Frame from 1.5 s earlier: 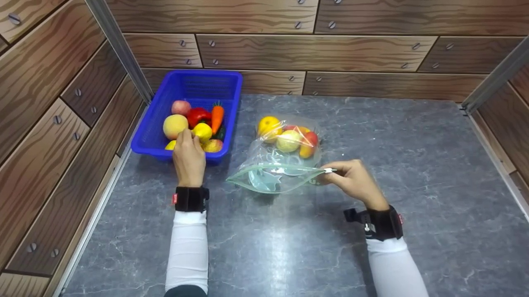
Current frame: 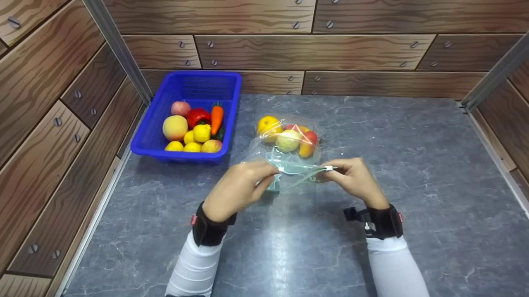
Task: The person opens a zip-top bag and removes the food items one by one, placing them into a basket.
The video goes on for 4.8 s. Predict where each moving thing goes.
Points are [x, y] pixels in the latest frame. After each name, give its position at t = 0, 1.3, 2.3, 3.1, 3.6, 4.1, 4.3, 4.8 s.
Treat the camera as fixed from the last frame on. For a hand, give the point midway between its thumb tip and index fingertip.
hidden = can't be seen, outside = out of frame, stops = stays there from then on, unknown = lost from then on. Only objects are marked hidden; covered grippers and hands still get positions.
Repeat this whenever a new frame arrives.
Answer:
bumpy yellow-green pear: [288, 140] [288, 140] [291, 141] [289, 157] [283, 165] stops
left hand: [284, 179] [299, 159] [295, 150] [294, 159] [290, 163] [289, 172] [287, 177] [286, 179]

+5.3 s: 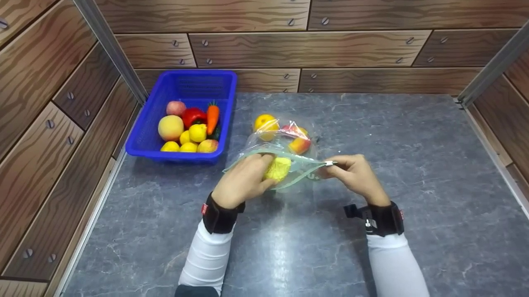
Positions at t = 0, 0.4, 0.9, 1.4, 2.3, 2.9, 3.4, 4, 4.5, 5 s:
bumpy yellow-green pear: [277, 168] [274, 169] [270, 170] [267, 165] [222, 122] [189, 115] [172, 123] [180, 134] [177, 136] [176, 138]
left hand: [283, 178] [282, 174] [279, 174] [276, 168] [229, 128] [196, 121] [180, 128] [184, 134] [191, 135] [239, 142]

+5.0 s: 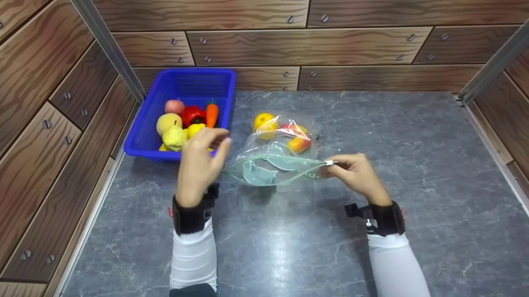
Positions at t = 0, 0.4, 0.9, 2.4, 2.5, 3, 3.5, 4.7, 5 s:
red-yellow mango: [298, 144] [298, 144] [298, 144] [298, 144] [298, 144] [301, 143] [299, 143] [284, 166] [283, 164]
left hand: [238, 141] [280, 170] [286, 174] unknown

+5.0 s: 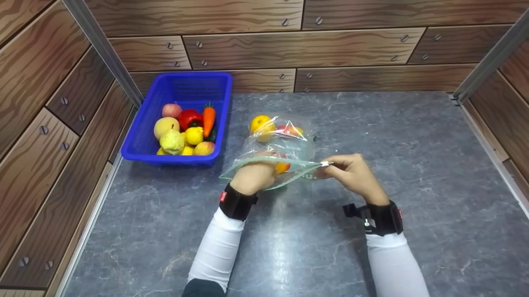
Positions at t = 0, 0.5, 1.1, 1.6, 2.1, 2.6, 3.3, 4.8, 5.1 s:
red-yellow mango: [280, 166] [279, 165] [276, 169] [274, 174] [270, 175] [262, 161] [213, 122] [210, 128] [211, 117]
left hand: [290, 169] [286, 173] [281, 177] [282, 178] [282, 179] [272, 164] [221, 125] [216, 139] [221, 134]

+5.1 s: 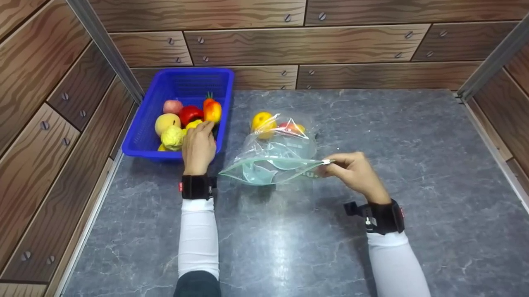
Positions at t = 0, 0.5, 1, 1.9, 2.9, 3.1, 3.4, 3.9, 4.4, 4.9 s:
clear zip-top bag with green seal: [275, 152] [276, 151] [279, 150] [278, 148] [279, 149] [279, 149] [278, 148] [278, 146] [277, 143] [278, 142]
left hand: [222, 131] [235, 134] [272, 160] [291, 170] unknown

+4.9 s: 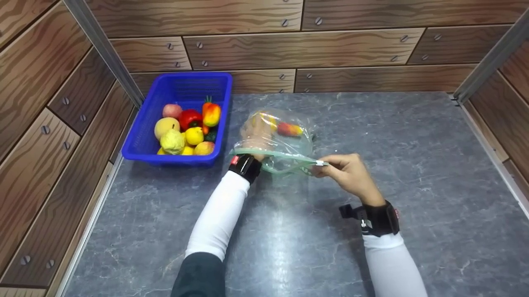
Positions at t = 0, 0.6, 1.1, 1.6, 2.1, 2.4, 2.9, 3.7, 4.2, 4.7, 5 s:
orange: [264, 123] [266, 128] [266, 136] [272, 146] [276, 154] [273, 161] [271, 170] [267, 177] [262, 175] [254, 164] [242, 150]
left hand: [278, 132] [279, 133] [278, 144] [291, 150] [294, 154] [288, 166] [285, 178] [284, 181] [280, 179] [271, 168] [258, 154]

